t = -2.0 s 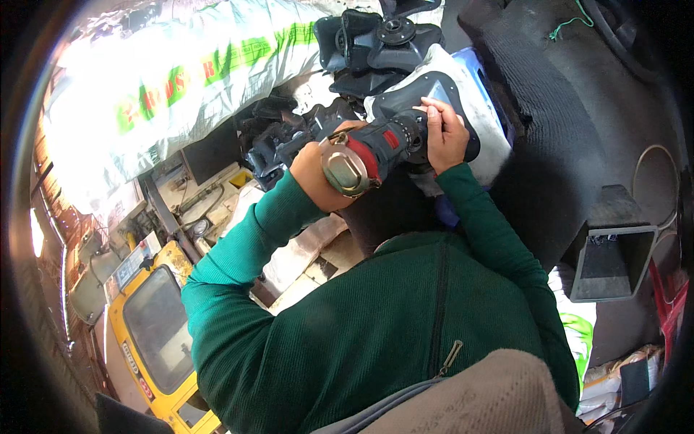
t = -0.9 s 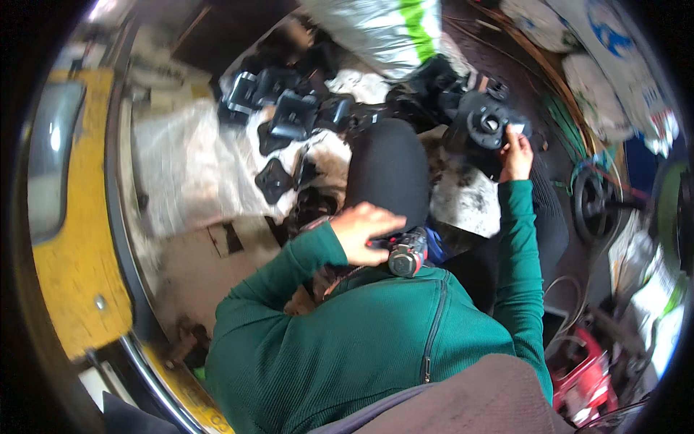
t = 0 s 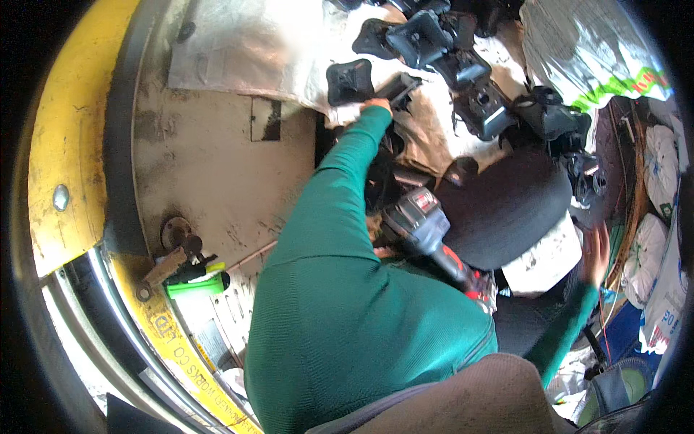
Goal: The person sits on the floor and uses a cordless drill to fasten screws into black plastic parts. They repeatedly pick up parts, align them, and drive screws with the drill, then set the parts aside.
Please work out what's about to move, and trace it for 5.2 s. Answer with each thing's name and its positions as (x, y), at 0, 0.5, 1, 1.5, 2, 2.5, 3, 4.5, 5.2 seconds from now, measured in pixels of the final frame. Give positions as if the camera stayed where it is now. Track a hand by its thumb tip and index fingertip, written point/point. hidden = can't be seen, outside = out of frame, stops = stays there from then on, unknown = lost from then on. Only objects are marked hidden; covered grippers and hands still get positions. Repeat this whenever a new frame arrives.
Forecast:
black square plastic horn: (349, 82) (349, 82) (357, 79) (374, 90) (579, 144) (535, 246) (536, 241) (539, 245) (541, 251)
black square plastic horn: (397, 91) (376, 35) hidden hidden hidden hidden hidden hidden hidden
left hand: (386, 109)/(381, 106) (367, 45)/(358, 46) (364, 92)/(348, 79) (371, 89)/(361, 89) (576, 123)/(577, 108) (530, 247)/(535, 236) (538, 235)/(545, 231) (536, 244)/(547, 229) (547, 213)/(556, 200)
right hand: (593, 237)/(600, 224) (505, 324)/(514, 313) (373, 161)/(381, 157) (420, 253)/(431, 248) (420, 408)/(427, 412) (384, 413)/(388, 417) (373, 409)/(379, 414) (547, 265)/(546, 258) (528, 350)/(531, 346)

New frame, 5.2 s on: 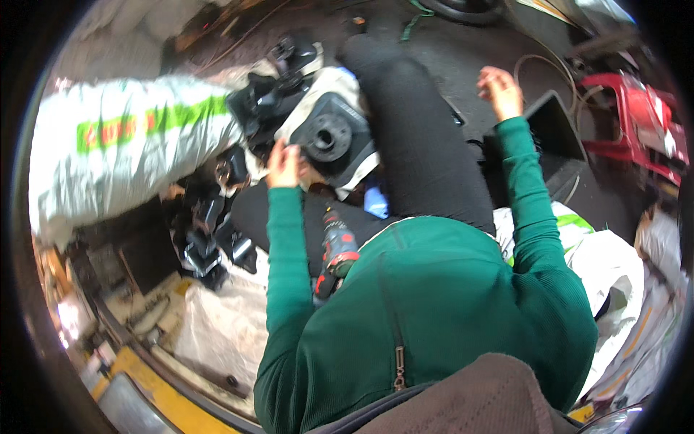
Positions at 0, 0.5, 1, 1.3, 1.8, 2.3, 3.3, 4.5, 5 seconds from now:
blue and red cordless drill: (337, 250) (337, 250) (337, 250) (337, 250) (337, 250) (337, 250) (337, 250) (289, 266) (292, 236)
handful of silver screws: hidden hidden hidden hidden hidden hidden (448, 121) (360, 146) (355, 161)
left hand: (293, 151)/(283, 139) (256, 201)/(247, 191) (258, 202)/(251, 192) (260, 200)/(253, 188) (261, 199)/(254, 188) (261, 196)/(255, 184) (263, 193)/(258, 182) (318, 270)/(284, 240) (322, 247)/(284, 213)
right hand: (481, 80)/(476, 75) (434, 120)/(432, 115) (428, 122)/(426, 116) (425, 117)/(433, 116) (437, 120)/(433, 110) (436, 106)/(437, 111) (444, 108)/(434, 106) (352, 128)/(330, 132) (343, 139)/(320, 155)

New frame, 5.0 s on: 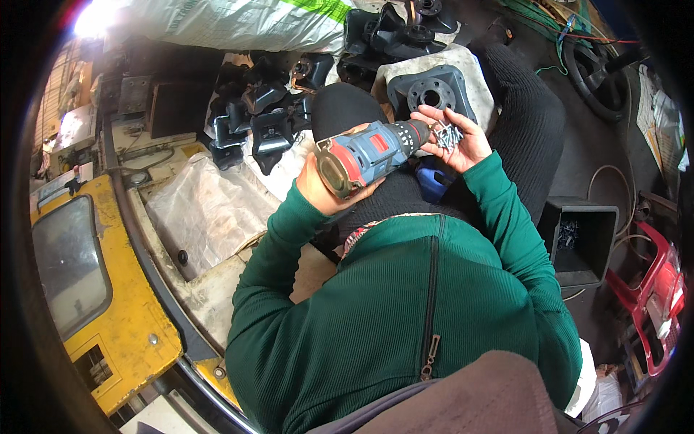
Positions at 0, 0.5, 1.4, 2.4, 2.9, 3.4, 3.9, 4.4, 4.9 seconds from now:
blue and red cordless drill: (367, 155) (351, 149) (367, 173) (360, 101) (360, 86) (363, 79) (375, 75) (380, 80) (369, 115)
handful of silver screws: (447, 136) (444, 144) (432, 146) hidden hidden hidden hidden (461, 123) (475, 134)
left hand: (379, 185)/(368, 132) (367, 184)/(352, 149) (370, 195)/(367, 142) (368, 130)/(356, 107) (366, 115)/(355, 90) (366, 108)/(357, 88) (375, 105)/(369, 78) (380, 109)/(372, 83) (377, 150)/(368, 114)
right hand: (450, 111)/(420, 109) (438, 122)/(420, 121) (432, 115)/(416, 113) (445, 106)/(446, 113) (438, 102)/(439, 109) (435, 102)/(438, 108) (441, 105)/(447, 113) (442, 111)/(450, 122) (474, 111)/(458, 110)

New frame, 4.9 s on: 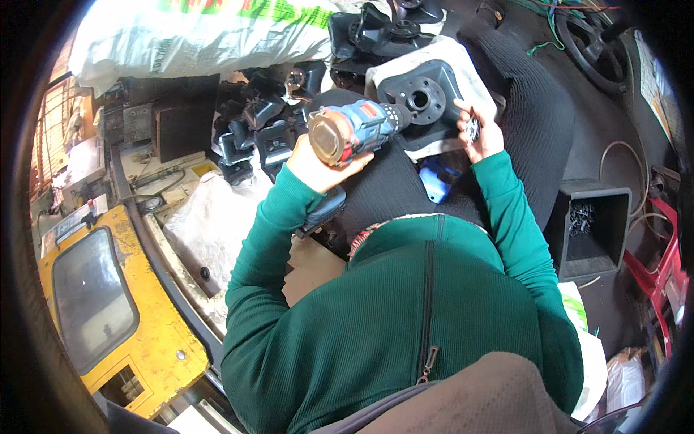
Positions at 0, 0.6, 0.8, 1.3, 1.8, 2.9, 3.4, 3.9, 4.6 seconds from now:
blue and red cordless drill: (352, 130) (374, 142) (365, 135) (372, 129) (378, 150) (368, 137) (364, 152) (368, 136) (380, 119)
handful of silver screws: (473, 129) (464, 149) hidden hidden hidden (462, 140) hidden hidden hidden
left hand: (367, 163)/(354, 127) (384, 181)/(378, 145) (381, 177)/(371, 148) (383, 170)/(376, 146) (377, 176)/(380, 143) (372, 170)/(373, 139) (370, 182)/(368, 134) (358, 165)/(352, 129) (375, 149)/(367, 122)
right hand: (469, 105)/(453, 105) (452, 123)/(436, 110) (458, 120)/(441, 116) (457, 118)/(440, 126) (456, 118)/(438, 124) (451, 121)/(445, 122) (461, 115)/(444, 115) (444, 96)/(442, 107) (441, 102)/(440, 111)

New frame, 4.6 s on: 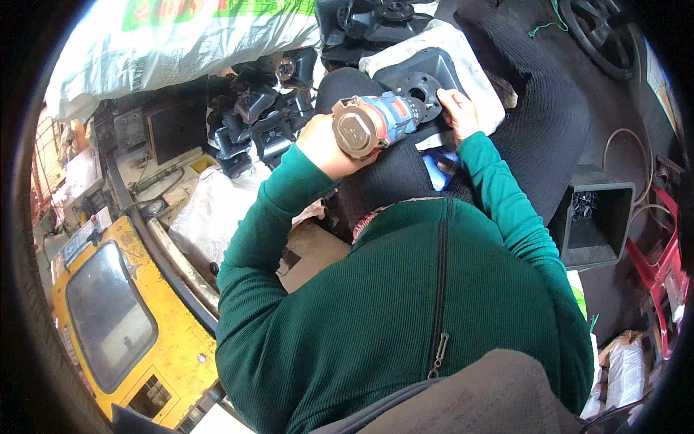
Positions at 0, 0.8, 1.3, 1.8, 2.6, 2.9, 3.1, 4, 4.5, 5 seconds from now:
blue and red cordless drill: (374, 123) (397, 92) (404, 91) (399, 60) (404, 96) (404, 123) (406, 146) (392, 94) (394, 99) (393, 87)
black square plastic horn: (421, 85) (429, 78) (431, 76) (432, 80) (431, 75) (422, 78) (421, 82) (429, 75) stops
left hand: (372, 155)/(361, 126) (391, 125)/(389, 97) (395, 120)/(394, 97) (388, 93)/(401, 62) (390, 128)/(388, 104) (397, 143)/(399, 103) (394, 164)/(405, 113) (385, 127)/(384, 100) (377, 125)/(379, 99) (381, 115)/(386, 85)

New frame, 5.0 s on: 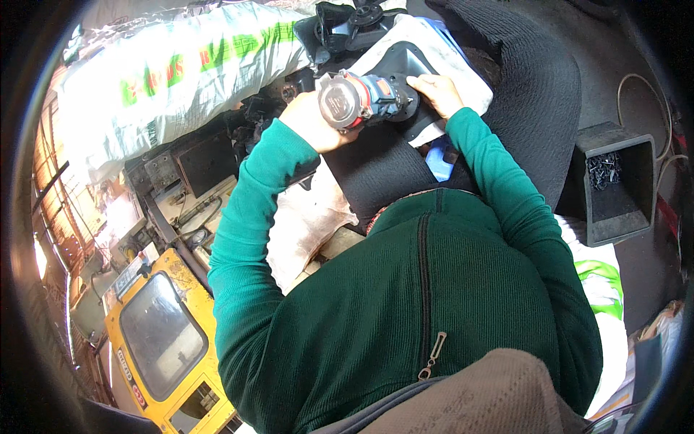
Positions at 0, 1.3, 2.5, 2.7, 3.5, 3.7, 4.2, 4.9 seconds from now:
blue and red cordless drill: (360, 100) (332, 143) (353, 135) (361, 134) (381, 136) (382, 135) (355, 168) (357, 185)
black square plastic horn: (403, 74) (389, 89) (381, 81) (383, 80) (393, 72) (392, 75) (391, 90) (391, 90)
black round flange with holes: (407, 98) (394, 100) (393, 93) stops
handful of silver screws: hidden hidden hidden hidden hidden hidden (460, 103) (433, 130)
left hand: (355, 130)/(354, 99) (342, 172)/(331, 143) (353, 168)/(347, 133) (358, 166)/(352, 135) (376, 169)/(373, 105) (380, 166)/(377, 116) (369, 194)/(356, 164) (370, 209)/(355, 181)
right hand: (409, 83)/(412, 94) (415, 84)/(427, 99) (416, 77)/(430, 94) (414, 78)/(429, 94) (409, 83)/(423, 96) (408, 82)/(423, 95) (460, 83)/(433, 76) (434, 112)/(400, 102)

